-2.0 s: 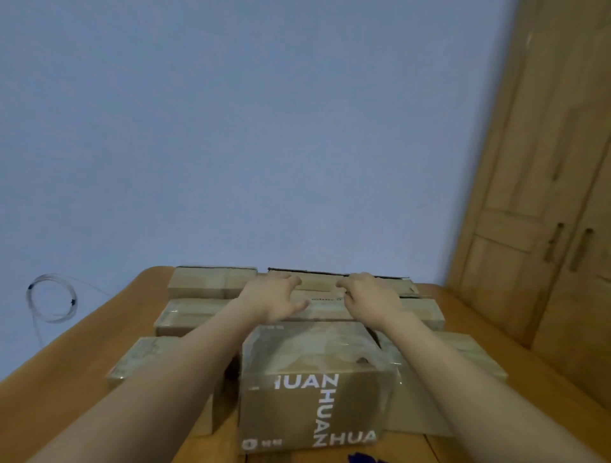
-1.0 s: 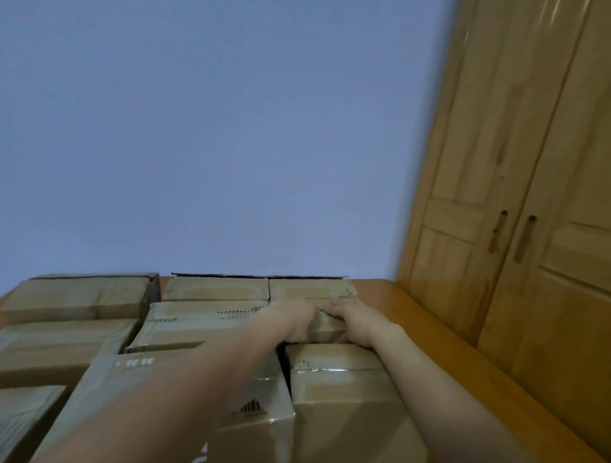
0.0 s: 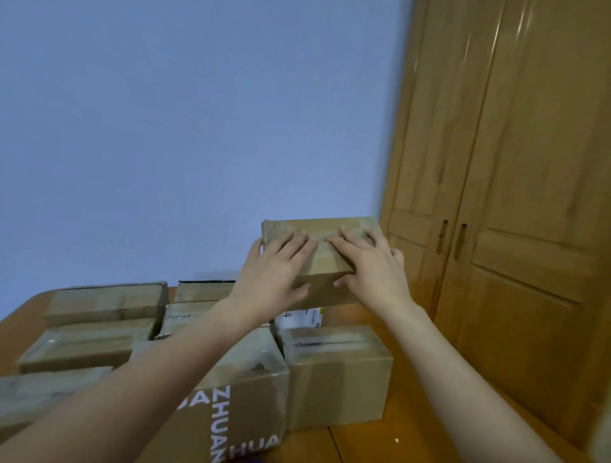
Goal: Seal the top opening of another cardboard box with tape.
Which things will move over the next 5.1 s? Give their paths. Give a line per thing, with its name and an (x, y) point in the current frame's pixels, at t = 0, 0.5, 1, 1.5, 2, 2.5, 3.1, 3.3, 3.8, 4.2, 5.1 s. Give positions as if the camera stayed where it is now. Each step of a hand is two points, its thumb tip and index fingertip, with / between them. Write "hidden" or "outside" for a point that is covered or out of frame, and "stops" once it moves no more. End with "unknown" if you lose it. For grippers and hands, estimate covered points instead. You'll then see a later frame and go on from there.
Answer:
plain brown cardboard box: (323, 263) outside outside outside outside outside outside outside outside outside outside
blue and orange tape dispenser with tape roll: outside outside outside outside outside outside outside outside (332, 447) (288, 425) (208, 437)
left hand: (307, 286)/(311, 242) (221, 430)/(233, 350) outside outside outside outside outside outside outside (77, 458)/outside outside
right hand: (335, 278)/(326, 231) (277, 417)/(269, 318) outside outside outside outside outside/(282, 440) outside/(287, 453) outside/(318, 414) (304, 449)/(256, 392) (183, 451)/(144, 421)

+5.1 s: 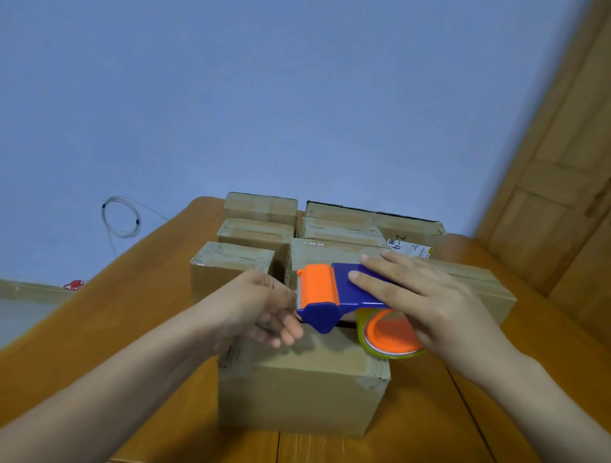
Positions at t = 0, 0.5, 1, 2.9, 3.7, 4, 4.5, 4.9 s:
plain brown cardboard box: (304, 372) (304, 372) (304, 372) (304, 372) (304, 372) (304, 372) (252, 369) (250, 367)
blue and orange tape dispenser with tape roll: (363, 305) (377, 310) (455, 314) (430, 357) (421, 363) (422, 365) (377, 380) (388, 387)
left hand: (287, 298)/(307, 316) (303, 295)/(306, 318) (199, 285)/(193, 307) (215, 291)/(217, 321) (221, 339)/(228, 352) (188, 301)/(201, 328) (335, 326)/(334, 297) (334, 329)/(336, 302)
right hand: (386, 293)/(356, 270) (411, 296)/(368, 274) (487, 323)/(449, 285) (467, 360)/(433, 326) (448, 370)/(412, 329) (454, 372)/(417, 332) (400, 389)/(378, 352) (409, 400)/(390, 358)

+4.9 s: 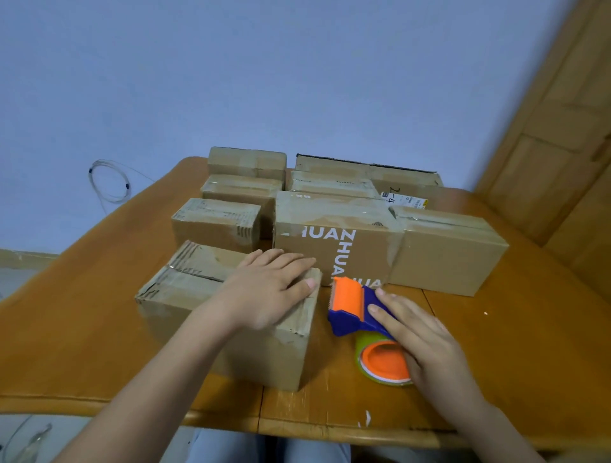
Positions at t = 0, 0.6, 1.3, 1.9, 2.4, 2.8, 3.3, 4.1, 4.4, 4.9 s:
plain brown cardboard box: (229, 313) (229, 312) (225, 311) (226, 313) (233, 316) (258, 323) (299, 341) (341, 343) stops
blue and orange tape dispenser with tape roll: (370, 329) (368, 337) (362, 320) (388, 307) (398, 299) (390, 300) (416, 300) (427, 290) (426, 287) (419, 276)
left hand: (315, 275)/(320, 250) (316, 275)/(321, 254) (328, 302)/(313, 270) (338, 267)/(316, 250) (273, 321)/(303, 280) (307, 313)/(309, 259) (332, 299)/(319, 260) (340, 213)/(339, 240) (371, 217)/(377, 267) (357, 243)/(360, 264)
right hand: (391, 342)/(372, 302) (394, 370)/(356, 315) (395, 341)/(346, 308) (383, 293)/(344, 271) (433, 302)/(379, 254) (413, 308)/(388, 258) (435, 309)/(437, 260) (459, 312)/(441, 249) (462, 309)/(439, 246) (462, 285)/(418, 239)

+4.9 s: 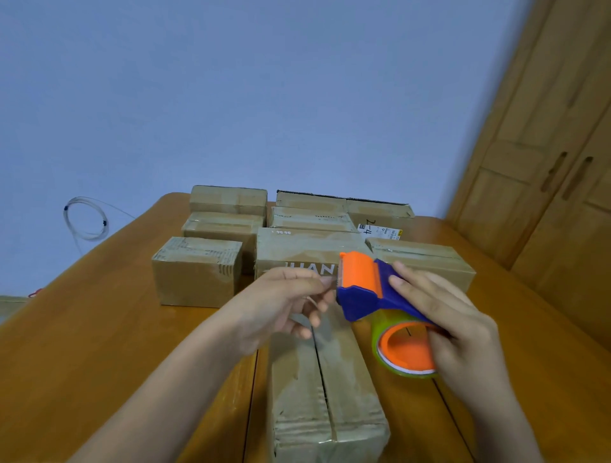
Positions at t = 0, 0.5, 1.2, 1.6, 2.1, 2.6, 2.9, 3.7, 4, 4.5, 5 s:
plain brown cardboard box: (323, 380) (323, 380) (323, 380) (323, 380) (323, 380) (323, 380) (323, 380) (323, 380) (323, 380) (323, 380) (221, 373)
blue and orange tape dispenser with tape roll: (391, 310) (385, 277) (374, 250) (399, 258) (410, 275) (408, 280) (405, 284) (380, 320) (374, 326) (374, 330) (337, 351)
left hand: (333, 281)/(335, 303) (330, 262)/(331, 286) (312, 247)/(318, 270) (260, 252)/(262, 273) (255, 266)/(249, 293) (256, 271)/(246, 297) (255, 274)/(246, 300) (263, 297)/(268, 327) (265, 295)/(262, 326) (263, 305)/(271, 324) (289, 298)/(255, 287)
right hand: (431, 317)/(387, 277) (411, 260)/(385, 236) (388, 240)/(372, 213) (413, 247)/(396, 225) (430, 275)/(409, 245) (429, 281)/(405, 250) (425, 281)/(401, 254) (405, 319)/(380, 291) (402, 326)/(375, 295) (405, 337)/(381, 299) (346, 384)/(345, 322)

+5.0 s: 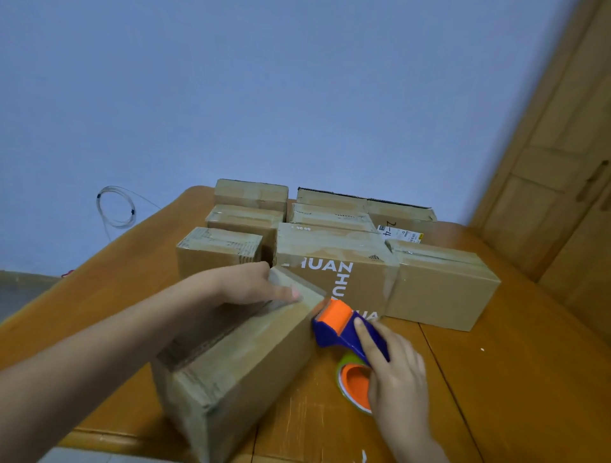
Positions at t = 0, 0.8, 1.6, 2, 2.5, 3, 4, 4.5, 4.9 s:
plain brown cardboard box: (239, 358) (224, 351) (222, 342) (221, 339) (222, 337) (220, 341) (210, 349) (208, 342) (208, 338)
blue and orange tape dispenser with tape roll: (351, 348) (332, 357) (337, 377) (341, 363) (346, 346) (397, 362) (408, 364) stops
left hand: (306, 292)/(273, 279) (309, 300)/(280, 260) (309, 304)/(277, 261) (311, 308)/(278, 258) (306, 305)/(278, 257) (308, 313)/(284, 260) (267, 367)/(298, 297) (285, 305)/(299, 284) (286, 299)/(299, 282)
right hand: (359, 383)/(362, 321) (346, 422)/(326, 331) (345, 418)/(319, 333) (353, 347)/(310, 307) (343, 318)/(306, 308) (409, 354)/(364, 321) (334, 335)/(320, 296) (310, 345)/(299, 304) (301, 357)/(291, 314)

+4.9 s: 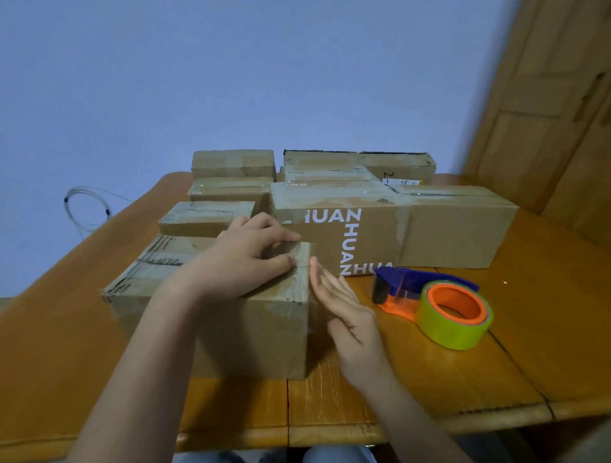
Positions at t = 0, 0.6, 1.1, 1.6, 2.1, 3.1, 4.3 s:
right hand: (324, 314)/(306, 267) (309, 249)/(303, 240) (314, 247)/(308, 253) (326, 277)/(308, 250) (331, 308)/(326, 272) (293, 309)/(320, 266) (297, 290)/(289, 260)

